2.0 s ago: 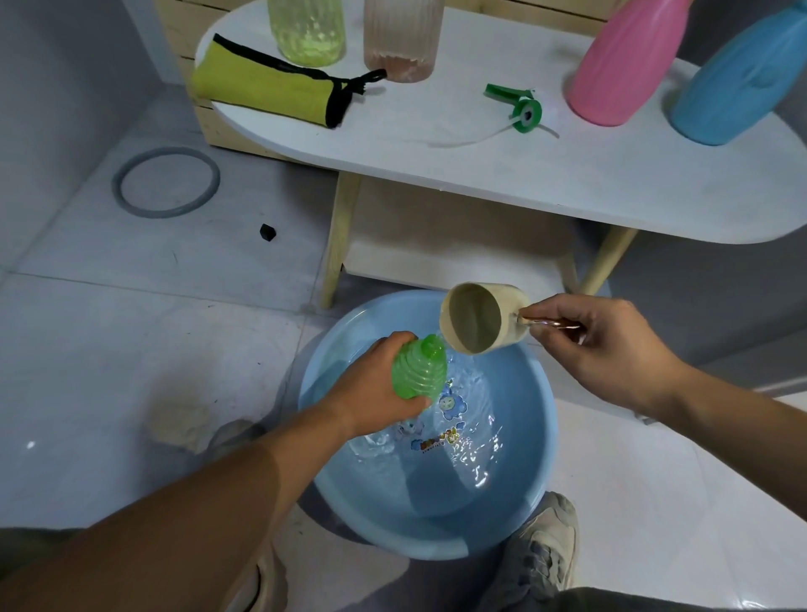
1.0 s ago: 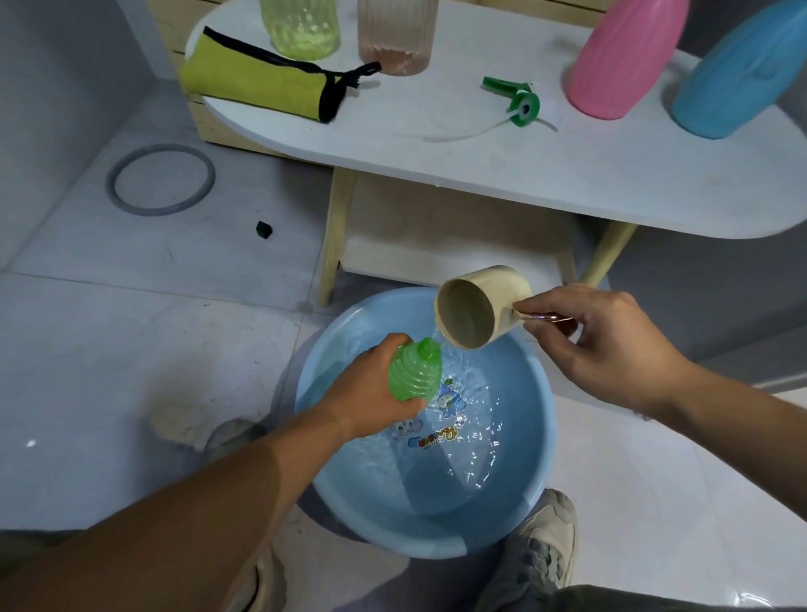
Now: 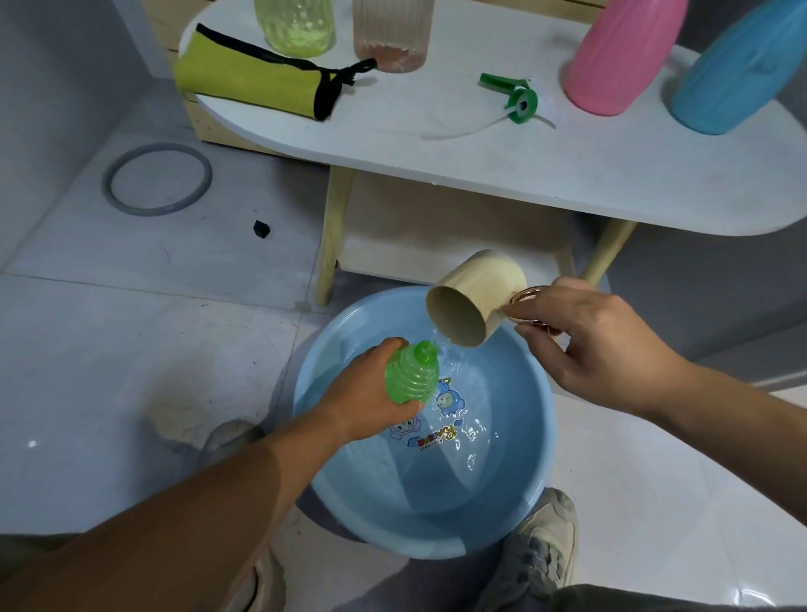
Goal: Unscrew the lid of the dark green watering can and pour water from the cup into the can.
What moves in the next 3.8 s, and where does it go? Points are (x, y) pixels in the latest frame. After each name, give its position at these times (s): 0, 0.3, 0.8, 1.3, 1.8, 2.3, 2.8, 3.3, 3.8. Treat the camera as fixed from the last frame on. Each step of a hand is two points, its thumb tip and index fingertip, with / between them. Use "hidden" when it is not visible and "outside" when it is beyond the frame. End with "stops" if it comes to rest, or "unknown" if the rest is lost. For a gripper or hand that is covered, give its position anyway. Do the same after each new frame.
beige cup with metal handle: (475, 298) (472, 294) (459, 306) (452, 356) (447, 358) (431, 374) (452, 333) (471, 309) (476, 314)
ribbed green spray bottle body: (412, 374) (413, 373) (408, 374) (386, 375) (380, 387) (378, 388) (395, 374) (411, 365) (417, 368)
left hand: (424, 402)/(410, 346) (425, 403)/(410, 347) (421, 404)/(406, 353) (398, 406)/(380, 355) (394, 417)/(379, 369) (394, 416)/(374, 368) (407, 404)/(390, 352) (430, 397)/(410, 343) (431, 400)/(412, 345)
right hand: (525, 325)/(506, 311) (522, 327)/(504, 311) (509, 322)/(492, 315) (471, 372)/(465, 372) (470, 399)/(455, 387) (459, 381)/(450, 378) (503, 340)/(491, 338) (529, 320)/(514, 316) (529, 324)/(515, 317)

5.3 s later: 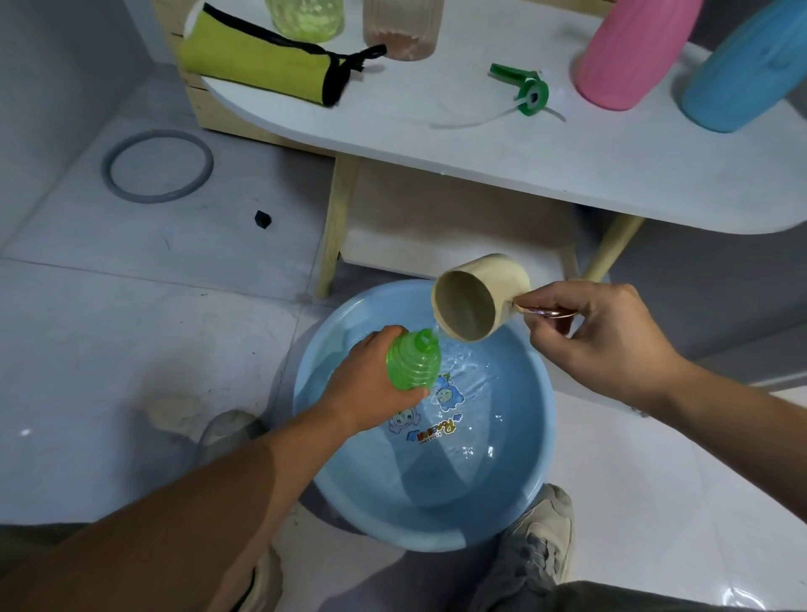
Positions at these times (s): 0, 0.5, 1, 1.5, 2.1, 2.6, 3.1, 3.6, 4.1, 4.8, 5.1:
beige cup with metal handle: (479, 297) (478, 294) (476, 292) (469, 293) (460, 297) (456, 361) (449, 362) (430, 367) (452, 329) (477, 304) (478, 307)
ribbed green spray bottle body: (414, 361) (414, 362) (415, 364) (415, 365) (411, 367) (393, 373) (389, 374) (381, 372) (394, 368) (418, 360) (420, 359)
left hand: (432, 392)/(411, 342) (430, 394)/(411, 343) (430, 394)/(413, 345) (432, 396)/(412, 346) (429, 397)/(407, 343) (407, 402)/(388, 349) (404, 401)/(384, 350) (398, 395)/(382, 357) (407, 394)/(391, 349) (438, 387)/(418, 348) (439, 385)/(418, 348)
right hand: (531, 319)/(514, 308) (530, 320)/(510, 303) (532, 327)/(510, 313) (521, 327)/(500, 317) (508, 329)/(489, 319) (474, 374)/(466, 373) (460, 379)/(454, 377) (454, 369)/(448, 366) (496, 336)/(491, 333) (535, 313)/(519, 306) (534, 314)/(517, 308)

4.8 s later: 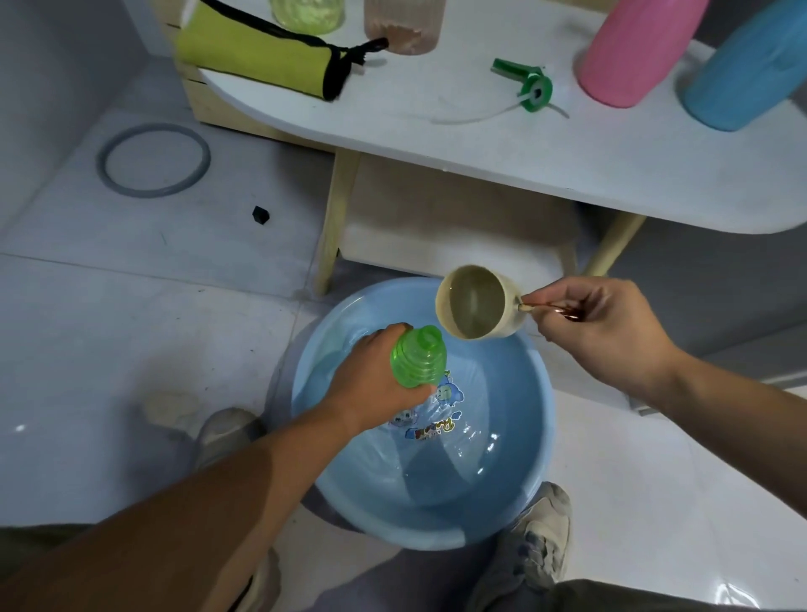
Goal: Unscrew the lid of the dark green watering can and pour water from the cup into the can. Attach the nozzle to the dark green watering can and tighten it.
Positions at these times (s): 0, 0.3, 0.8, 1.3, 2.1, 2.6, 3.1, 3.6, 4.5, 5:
beige cup with metal handle: (479, 303) (479, 306) (481, 302) (480, 295) (476, 295) (472, 326) (445, 365) (457, 383) (468, 363) (468, 363)
ribbed green spray bottle body: (419, 358) (420, 357) (418, 357) (417, 359) (415, 360) (409, 360) (401, 355) (414, 347) (463, 111) (469, 57)
left hand: (439, 386)/(418, 347) (440, 384)/(419, 347) (436, 385)/(416, 350) (434, 388)/(415, 347) (433, 388)/(413, 346) (430, 389)/(410, 342) (418, 379)/(402, 335) (436, 377)/(414, 321) (509, 157)/(466, 70) (512, 90)/(473, 19)
right hand: (537, 312)/(521, 305) (536, 313)/(519, 307) (535, 315)/(517, 307) (534, 314)/(516, 304) (524, 316)/(507, 303) (517, 328)/(510, 325) (471, 367)/(469, 365) (476, 357)/(470, 359) (576, 44)/(576, 103) (522, 53)/(544, 91)

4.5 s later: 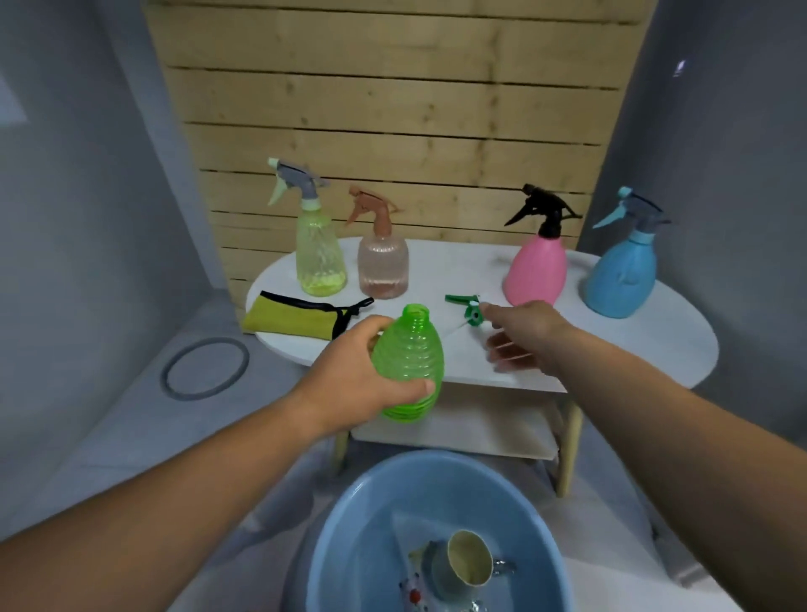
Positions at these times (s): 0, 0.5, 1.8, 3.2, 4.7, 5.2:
ribbed green spray bottle body: (409, 363) (411, 329) (443, 326) (448, 320) stops
white and green spray nozzle: (473, 309) (472, 308) (520, 125) (444, 251) (450, 253) (450, 254)
left hand: (436, 391)/(409, 337) (436, 348)/(413, 306) (465, 344)/(443, 306) (470, 334)/(451, 307) (469, 341)/(450, 300) (475, 339)/(453, 300)
right hand: (478, 304)/(492, 330) (457, 297)/(477, 316) (515, 152)/(537, 136) (443, 268)/(461, 228) (448, 274)/(467, 226) (444, 275)/(468, 225)

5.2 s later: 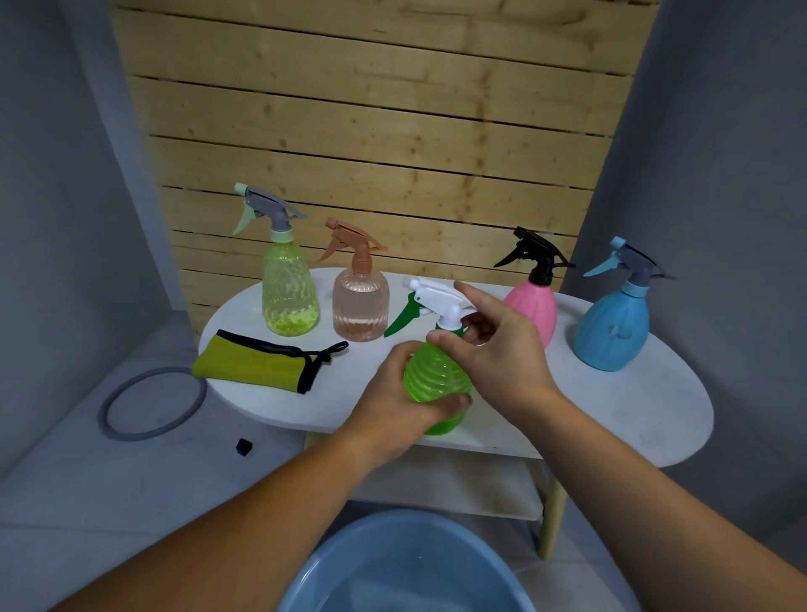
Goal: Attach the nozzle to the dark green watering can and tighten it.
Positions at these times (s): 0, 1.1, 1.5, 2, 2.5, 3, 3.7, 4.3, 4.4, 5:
left hand: (462, 403)/(438, 355) (456, 407)/(438, 352) (454, 407)/(445, 362) (482, 406)/(434, 349) (461, 405)/(442, 351) (470, 401)/(432, 341) (467, 407)/(446, 354) (461, 403)/(447, 349) stops
right hand: (430, 329)/(458, 274) (444, 317)/(451, 291) (444, 320)/(446, 294) (446, 319)/(452, 292) (442, 320)/(449, 293) (439, 320)/(445, 293) (437, 322)/(450, 290) (439, 332)/(459, 283) (447, 330)/(455, 284) (445, 333)/(449, 289)

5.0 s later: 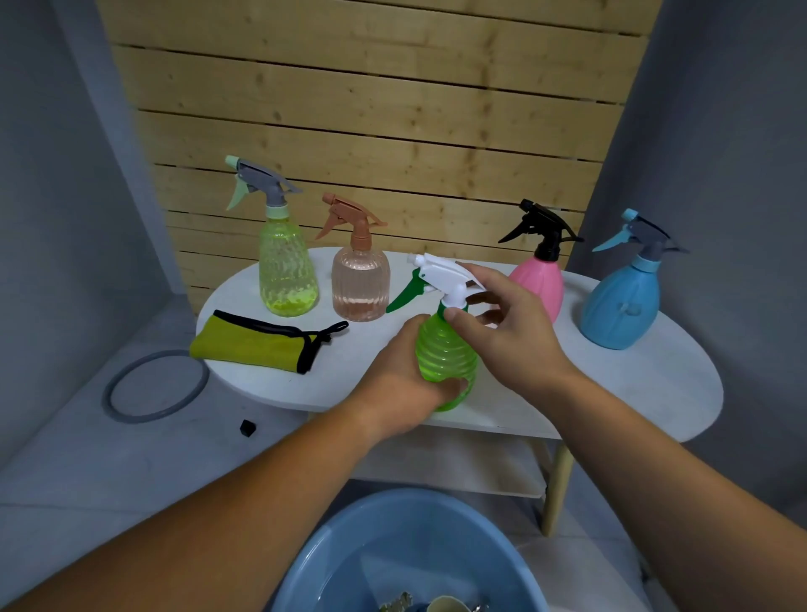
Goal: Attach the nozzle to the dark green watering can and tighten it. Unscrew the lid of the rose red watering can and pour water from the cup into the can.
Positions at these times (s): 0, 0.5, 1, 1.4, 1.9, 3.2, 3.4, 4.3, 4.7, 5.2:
ribbed green spray bottle body: (446, 357) (444, 357) (445, 350) (442, 283) stops
white and green spray nozzle: (444, 279) (446, 279) (449, 270) (445, 209) (447, 221) stops
pink spray bottle with black nozzle: (540, 285) (540, 285) (540, 285) (540, 285) (540, 285) (539, 292) (538, 294) (501, 411) (485, 454) (482, 462)
left hand: (465, 382)/(449, 331) (466, 386)/(448, 330) (473, 383)/(434, 327) (458, 317)/(435, 279) (462, 316)/(443, 285) (539, 312)/(514, 277) (549, 309)/(520, 279) (529, 444)/(483, 354) (521, 494)/(486, 396) (532, 501)/(461, 403)
right hand: (447, 310)/(452, 264) (443, 314)/(448, 277) (448, 300)/(456, 262) (449, 236)/(453, 204) (446, 244)/(463, 208) (547, 249)/(568, 245) (539, 251)/(545, 250) (504, 325)/(505, 351) (495, 346)/(484, 358) (493, 347)/(479, 360)

